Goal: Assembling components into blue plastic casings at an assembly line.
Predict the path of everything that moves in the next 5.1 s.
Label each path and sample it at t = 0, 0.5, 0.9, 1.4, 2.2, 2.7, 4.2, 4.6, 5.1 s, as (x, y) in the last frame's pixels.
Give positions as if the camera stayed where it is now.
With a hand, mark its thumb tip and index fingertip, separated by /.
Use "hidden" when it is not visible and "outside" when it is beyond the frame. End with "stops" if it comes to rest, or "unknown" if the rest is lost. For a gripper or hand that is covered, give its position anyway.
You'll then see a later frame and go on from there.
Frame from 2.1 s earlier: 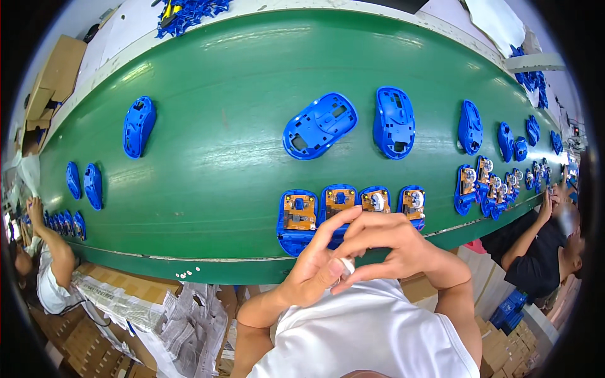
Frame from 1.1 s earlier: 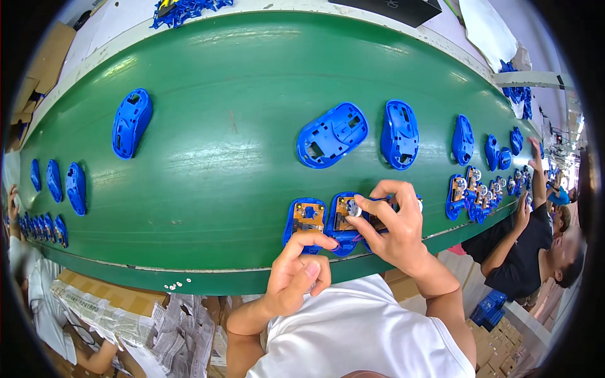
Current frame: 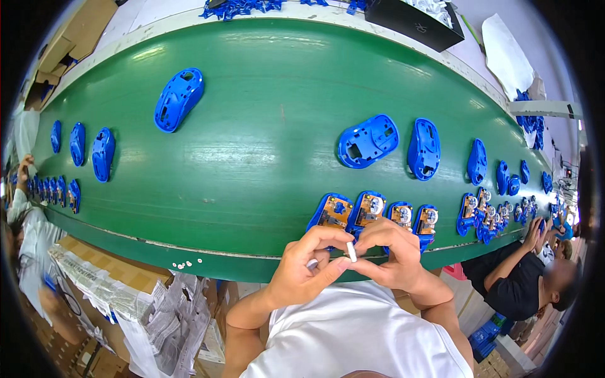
white and grey scroll wheel: (352, 251) (350, 255) (351, 218) (355, 219) hidden hidden (406, 196) stops
white and grey scroll wheel: hidden hidden hidden hidden hidden (361, 186) hidden (484, 65) hidden
left hand: (345, 262)/(347, 234) (339, 265)/(346, 248) (323, 232)/(324, 213) (328, 237)/(329, 216) (362, 196)/(364, 172) (351, 199)/(345, 172) (331, 231)/(340, 222) (333, 224)/(338, 211) (332, 225)/(337, 213)
right hand: (346, 264)/(354, 247) (340, 263)/(347, 246) (343, 228)/(350, 215) (349, 227)/(352, 218) (359, 228)/(354, 213) (367, 188)/(365, 174) (426, 227)/(427, 226) (469, 52)/(467, 47) (417, 16)/(421, 20)

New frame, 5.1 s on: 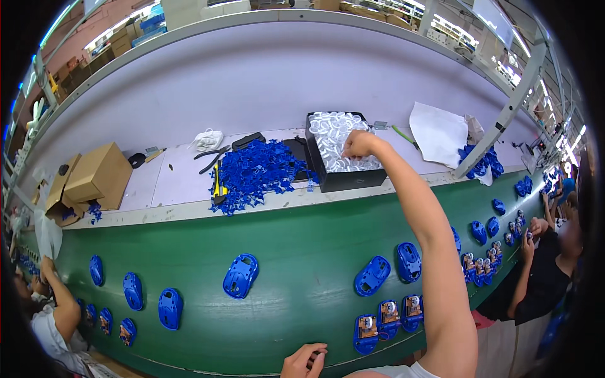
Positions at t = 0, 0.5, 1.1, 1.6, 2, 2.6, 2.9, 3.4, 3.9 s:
left hand: (322, 357)/(324, 347) (320, 351)/(325, 343) (309, 354)/(314, 346) (334, 347)/(339, 344) (399, 349)/(407, 346) (431, 350)/(431, 348) (436, 342)/(437, 337) (439, 322)/(444, 316) (421, 336)/(422, 327)
right hand: (347, 158)/(352, 159) (348, 144)/(350, 143) (356, 242)/(348, 229) (395, 350)/(393, 345) (372, 341)/(370, 339) (345, 334)/(341, 331) (364, 331)/(360, 326) (394, 325)/(394, 317) (418, 353)/(423, 345)

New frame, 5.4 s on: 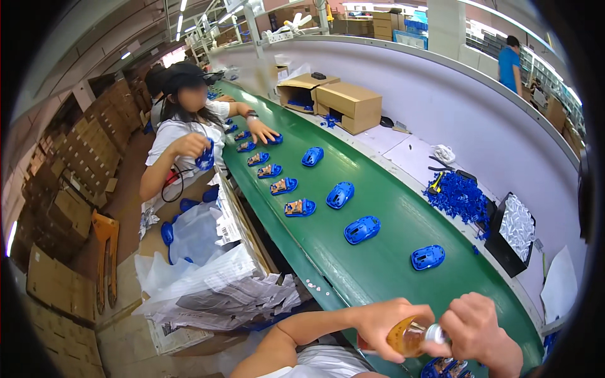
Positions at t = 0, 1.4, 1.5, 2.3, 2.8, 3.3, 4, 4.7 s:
plastic bottle of iced tea: (399, 337) (373, 345) (369, 345) (299, 367) outside (312, 368) (343, 347) (367, 336)
white bottle cap: (440, 334) hidden hidden (446, 313) (445, 302) (435, 307) (366, 347) (400, 315)
left hand: (399, 356)/(425, 324) (379, 366)/(407, 347) (369, 368)/(397, 349) (345, 373)/outside (382, 375)/outside (366, 366)/outside (366, 362)/(365, 316) (383, 355)/(394, 315)
right hand: (423, 338)/(447, 331) (414, 354)/(402, 349) (413, 354)/(402, 348) (436, 323)/(433, 317) (442, 310)/(437, 304) (434, 320)/(425, 314) (351, 367)/(348, 353) (396, 328)/(395, 324)

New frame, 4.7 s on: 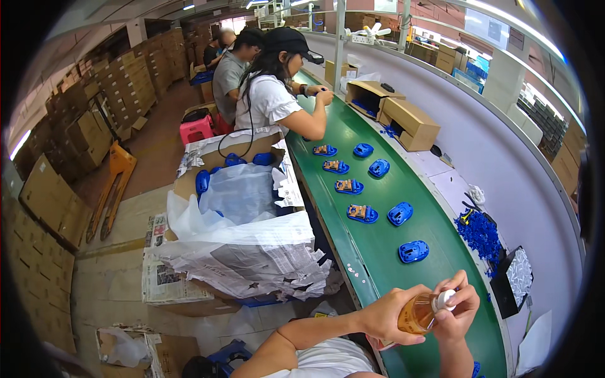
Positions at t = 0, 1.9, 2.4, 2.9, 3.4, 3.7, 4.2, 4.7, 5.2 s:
plastic bottle of iced tea: (410, 318) (384, 350) (399, 343) (389, 360) (378, 376) outside outside hidden hidden
white bottle cap: (447, 300) (419, 344) hidden hidden hidden hidden outside hidden hidden
left hand: (416, 340)/(431, 306) (393, 366)/(411, 342) (401, 355)/(413, 345) (401, 354)/(412, 344) outside outside outside outside outside
right hand: (441, 310)/(441, 307) (421, 341)/(422, 341) (410, 344)/(406, 341) (398, 362)/(395, 358) outside outside outside outside outside

